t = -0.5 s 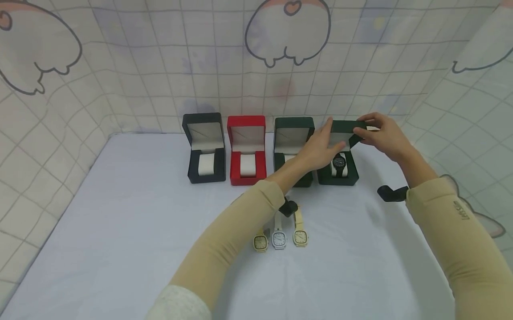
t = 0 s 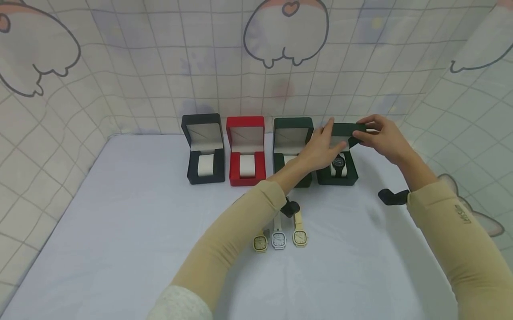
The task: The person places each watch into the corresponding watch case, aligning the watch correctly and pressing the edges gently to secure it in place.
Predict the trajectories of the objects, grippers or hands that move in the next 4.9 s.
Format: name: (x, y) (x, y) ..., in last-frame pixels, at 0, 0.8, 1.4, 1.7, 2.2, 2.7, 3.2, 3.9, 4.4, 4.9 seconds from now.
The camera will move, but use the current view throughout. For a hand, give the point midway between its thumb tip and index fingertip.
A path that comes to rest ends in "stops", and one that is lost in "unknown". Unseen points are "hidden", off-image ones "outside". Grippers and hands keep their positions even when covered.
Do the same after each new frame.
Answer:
left hand: (334, 131) (333, 133) (335, 137) (334, 137) (335, 139) (335, 141) (335, 142) (335, 145) (331, 162) (331, 164)
right hand: (351, 130) (353, 135) (351, 139) (350, 140) (350, 141) (350, 142) (350, 145) (350, 147) (348, 160) (348, 162)

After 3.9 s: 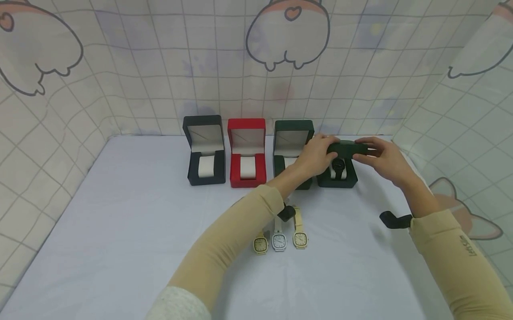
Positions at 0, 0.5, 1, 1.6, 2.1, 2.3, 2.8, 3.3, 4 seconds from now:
left hand: (335, 147) (331, 165) (331, 166) (331, 167) (330, 168) (327, 169) (315, 171) (300, 171) (274, 177)
right hand: (350, 150) (348, 163) (348, 164) (347, 164) (348, 163) (346, 162) (336, 160) (325, 160) (298, 168)

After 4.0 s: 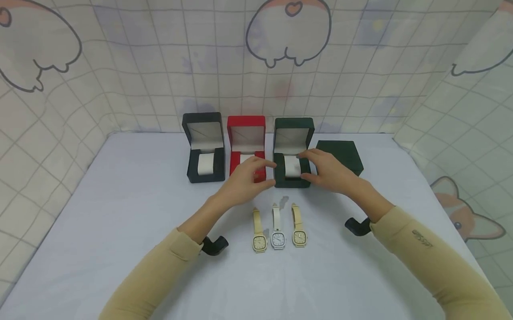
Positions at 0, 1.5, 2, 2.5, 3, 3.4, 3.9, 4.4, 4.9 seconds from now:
left hand: (274, 175) (257, 198) (259, 205) (259, 213) (257, 216) (254, 218) (256, 227) (258, 234) (257, 237)

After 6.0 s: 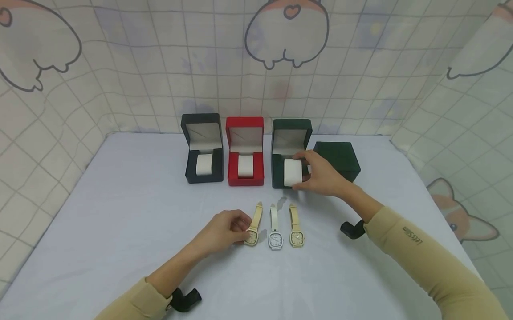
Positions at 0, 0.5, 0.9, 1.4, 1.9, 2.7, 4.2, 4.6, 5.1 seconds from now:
white watch cushion: (293, 172) (291, 171) (291, 169) (289, 170) (283, 175) (280, 182) stops
gold watch with cream strap: (251, 236) (248, 227) (247, 216) (248, 204) (252, 198) (259, 191) (270, 193) (271, 189) (271, 185)
left hand: (251, 228) (246, 220) (245, 208) (247, 198) (250, 192) (258, 185) (268, 186) stops
right hand: (291, 172) (289, 172) (290, 170) (290, 169) (285, 175) (281, 181) (280, 182) (282, 181) (282, 178)

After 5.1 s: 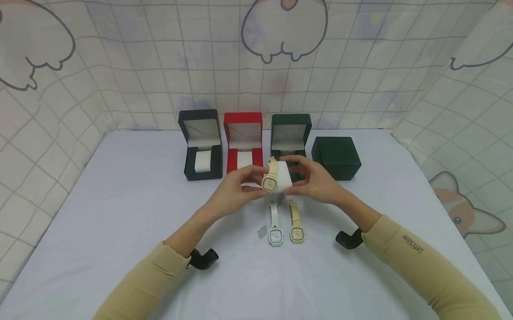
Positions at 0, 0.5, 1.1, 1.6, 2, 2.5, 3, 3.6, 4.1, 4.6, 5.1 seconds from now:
left hand: (267, 182) (266, 180) (266, 179) (267, 178) (267, 179) (266, 178) (265, 179) (263, 176) stops

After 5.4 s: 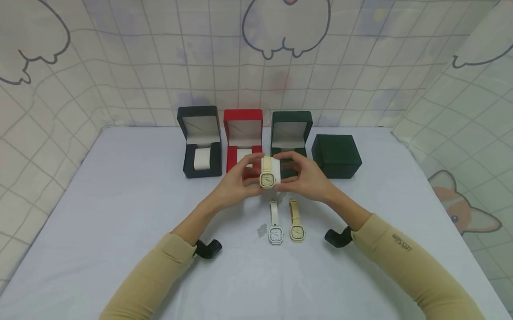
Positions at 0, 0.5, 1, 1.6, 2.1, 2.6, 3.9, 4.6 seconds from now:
gold watch with cream strap: (267, 179) (269, 179) (270, 180) (270, 177) (271, 176) (270, 174) (273, 169) (277, 166)
left hand: (265, 172) (266, 172) (266, 173) (270, 177) (271, 177) (269, 174) (273, 169) (277, 166)

